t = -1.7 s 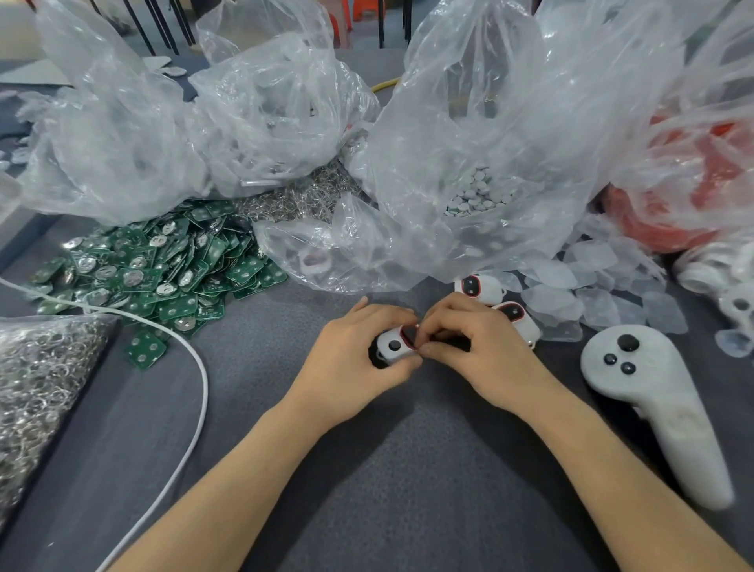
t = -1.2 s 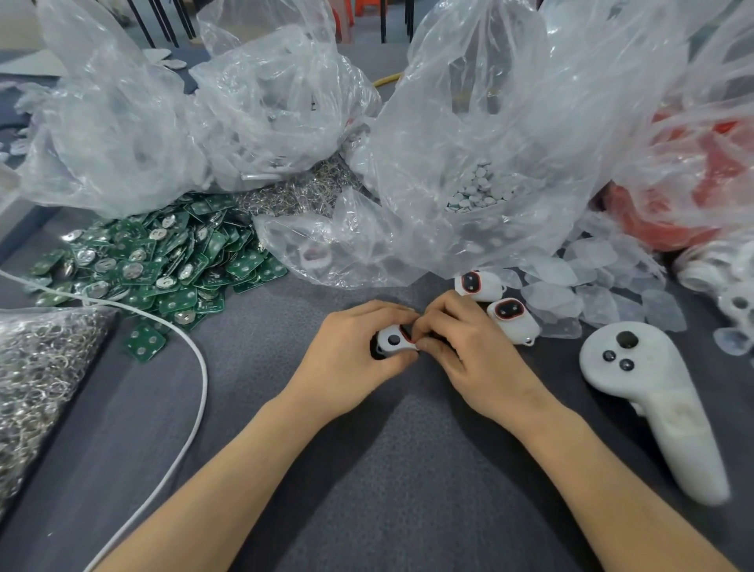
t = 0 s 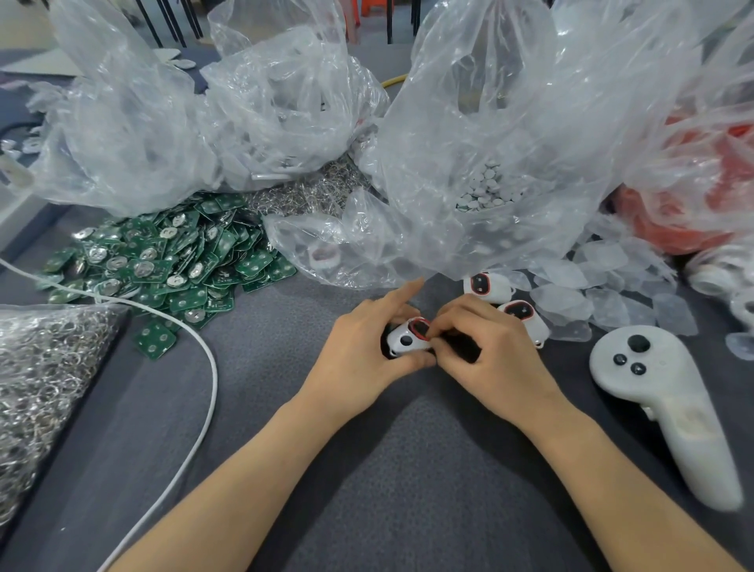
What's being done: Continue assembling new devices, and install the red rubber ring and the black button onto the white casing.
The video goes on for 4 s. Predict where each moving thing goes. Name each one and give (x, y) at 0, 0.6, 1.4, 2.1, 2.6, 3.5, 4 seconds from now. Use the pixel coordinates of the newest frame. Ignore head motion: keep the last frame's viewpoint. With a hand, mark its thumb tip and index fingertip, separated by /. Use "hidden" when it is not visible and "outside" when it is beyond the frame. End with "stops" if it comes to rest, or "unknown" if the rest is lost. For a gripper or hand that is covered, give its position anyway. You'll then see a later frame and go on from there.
white plastic casing: (409, 337) (427, 345) (435, 347) (437, 352) (435, 348) (436, 346) (452, 359)
red rubber ring: (419, 329) (432, 331) (438, 332) (437, 332) (436, 331) (432, 331) (445, 345)
left hand: (439, 355)/(431, 273) (416, 355)/(433, 287) (437, 353)/(434, 276) (438, 358)/(435, 333) (436, 358)/(432, 334) (436, 349)/(440, 320) (442, 358)/(429, 358)
right hand: (436, 342)/(431, 337) (430, 336)/(430, 316) (426, 336)/(422, 317) (416, 337)/(418, 321) (441, 335)/(439, 325) (439, 330)/(434, 322) (449, 333)/(445, 330)

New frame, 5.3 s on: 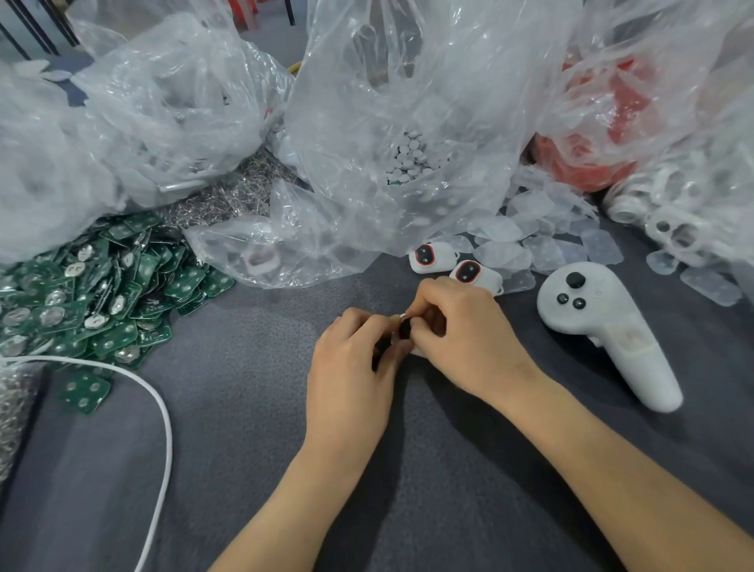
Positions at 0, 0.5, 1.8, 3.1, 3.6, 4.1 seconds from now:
white plastic casing: (411, 339) (420, 340) (423, 348) (421, 343) (434, 343) (447, 343)
red rubber ring: (405, 326) (411, 325) (417, 326) (416, 327) (431, 326) (447, 326)
left hand: (406, 339)/(405, 320) (400, 336)/(409, 305) (407, 341)/(405, 325) (431, 373)/(418, 334) unknown
right hand: (413, 318)/(411, 317) (414, 327)/(407, 313) (415, 332)/(413, 321) (609, 279)/(612, 213) outside outside

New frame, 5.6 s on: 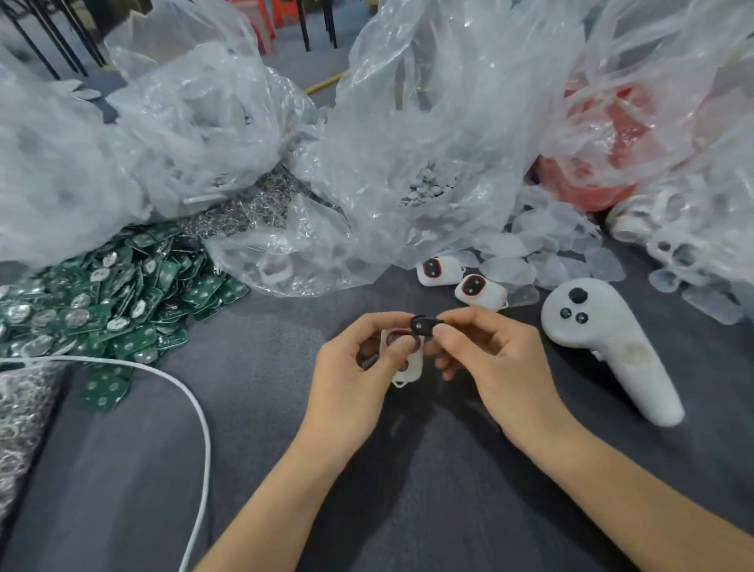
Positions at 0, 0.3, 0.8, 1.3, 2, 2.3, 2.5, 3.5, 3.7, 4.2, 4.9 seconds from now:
white plastic casing: (403, 357) (415, 346) (420, 349) (420, 351) (417, 352) (418, 355) (425, 337) (427, 345) stops
red rubber ring: (402, 340) (415, 333) (420, 337) (420, 341) (417, 347) (419, 352) (422, 341) hidden hidden hidden hidden
black oval button: (425, 326) (418, 333) (420, 337) (420, 341) (418, 349) (421, 353) (422, 342) (415, 346) (416, 348) stops
left hand: (411, 340)/(421, 324) (422, 346)/(420, 299) (423, 347)/(420, 304) (425, 354)/(426, 315) (418, 349)/(428, 343) (424, 349)/(425, 351) (415, 343)/(418, 321) (423, 352)/(431, 322) (423, 355)/(433, 332) (421, 352)/(433, 339) (422, 353)/(432, 340)
right hand: (434, 329)/(429, 325) (443, 329)/(435, 328) (435, 333)/(415, 330) (432, 351)/(417, 343) (429, 357)/(422, 346) (432, 355)/(424, 344) (425, 346)/(432, 334) (430, 346)/(429, 321) stops

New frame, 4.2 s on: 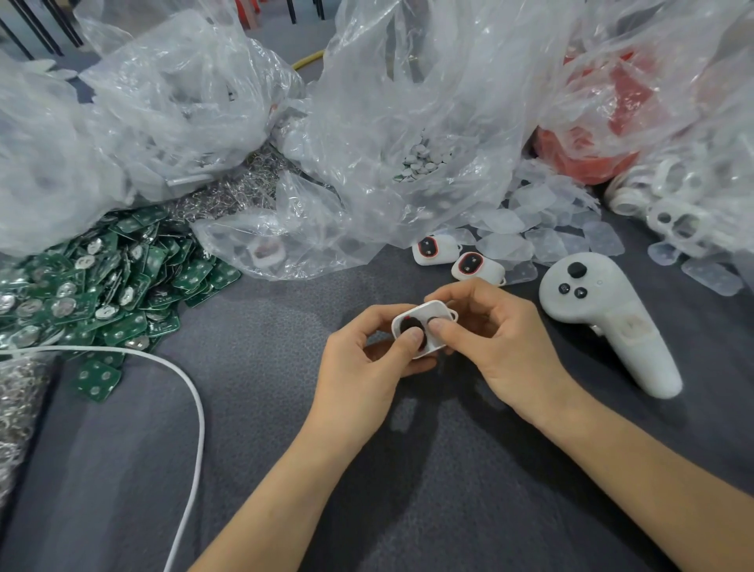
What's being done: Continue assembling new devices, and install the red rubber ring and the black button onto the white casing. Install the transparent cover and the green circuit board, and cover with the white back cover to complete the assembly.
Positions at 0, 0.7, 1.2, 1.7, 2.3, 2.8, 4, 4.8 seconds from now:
white plastic casing: (423, 327) (424, 329) (424, 328) (424, 326) (422, 335) (423, 331) (400, 323) (373, 295)
black oval button: (411, 328) (413, 332) (413, 330) (412, 329) (410, 337) (411, 331) (388, 320) (361, 296)
left hand: (419, 331)/(430, 317) (420, 332)/(429, 317) (418, 334)/(424, 306) (420, 334)/(422, 300) (417, 338)/(430, 326) (411, 326)/(428, 318) (391, 319)/(404, 306) (362, 296)/(372, 286)
right hand: (425, 323)/(425, 302) (425, 322)/(426, 301) (426, 322)/(425, 303) (425, 319)/(424, 302) (423, 327)/(420, 309) (425, 327)/(427, 317) (428, 185)/(434, 178) (434, 149)/(430, 158)

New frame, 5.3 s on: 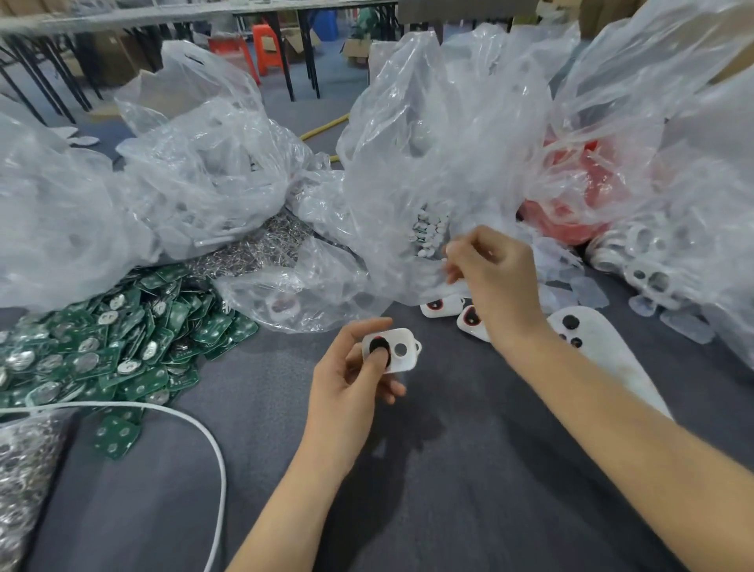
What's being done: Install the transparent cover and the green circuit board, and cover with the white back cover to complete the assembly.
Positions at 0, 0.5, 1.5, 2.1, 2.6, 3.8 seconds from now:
white plastic casing: (391, 350) (367, 378) (372, 381) (368, 350) (394, 353) (413, 368)
black oval button: (379, 350) (359, 372) (364, 372) (357, 348) (383, 354) (402, 366)
small white round button: (415, 267) (405, 344) (401, 354) (430, 337) hidden hidden
left hand: (377, 349)/(392, 329) (392, 348)/(396, 368) (395, 351)/(403, 360) (362, 348)/(365, 309) (391, 356)/(397, 331) (421, 385)/(414, 334)
right hand: (450, 248)/(447, 261) (410, 343)/(411, 345) (401, 363)/(396, 341) (425, 341)/(433, 338) (408, 359)/(416, 356) (420, 367)/(414, 352)

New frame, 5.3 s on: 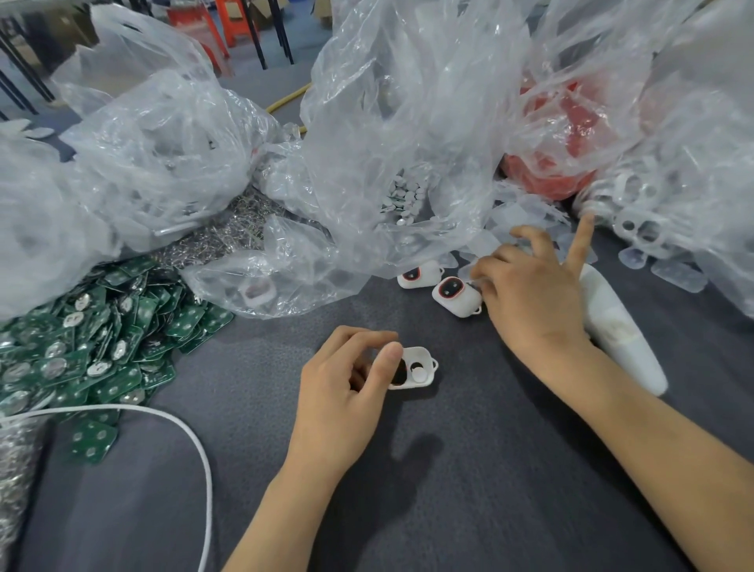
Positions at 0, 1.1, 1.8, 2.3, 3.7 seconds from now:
small white round button: (418, 374) hidden (408, 336) hidden (411, 370)
transparent plastic cover: (470, 272) (335, 321) (376, 339) (384, 334) (393, 342)
left hand: (395, 335)/(405, 344) (323, 326)/(342, 332) (392, 344)/(401, 329) (423, 387)/(391, 320) (368, 335)/(373, 322)
right hand: (486, 283)/(479, 277) (406, 377)/(408, 366) (407, 335)/(400, 334) (411, 365)/(405, 361) (405, 333)/(412, 336)

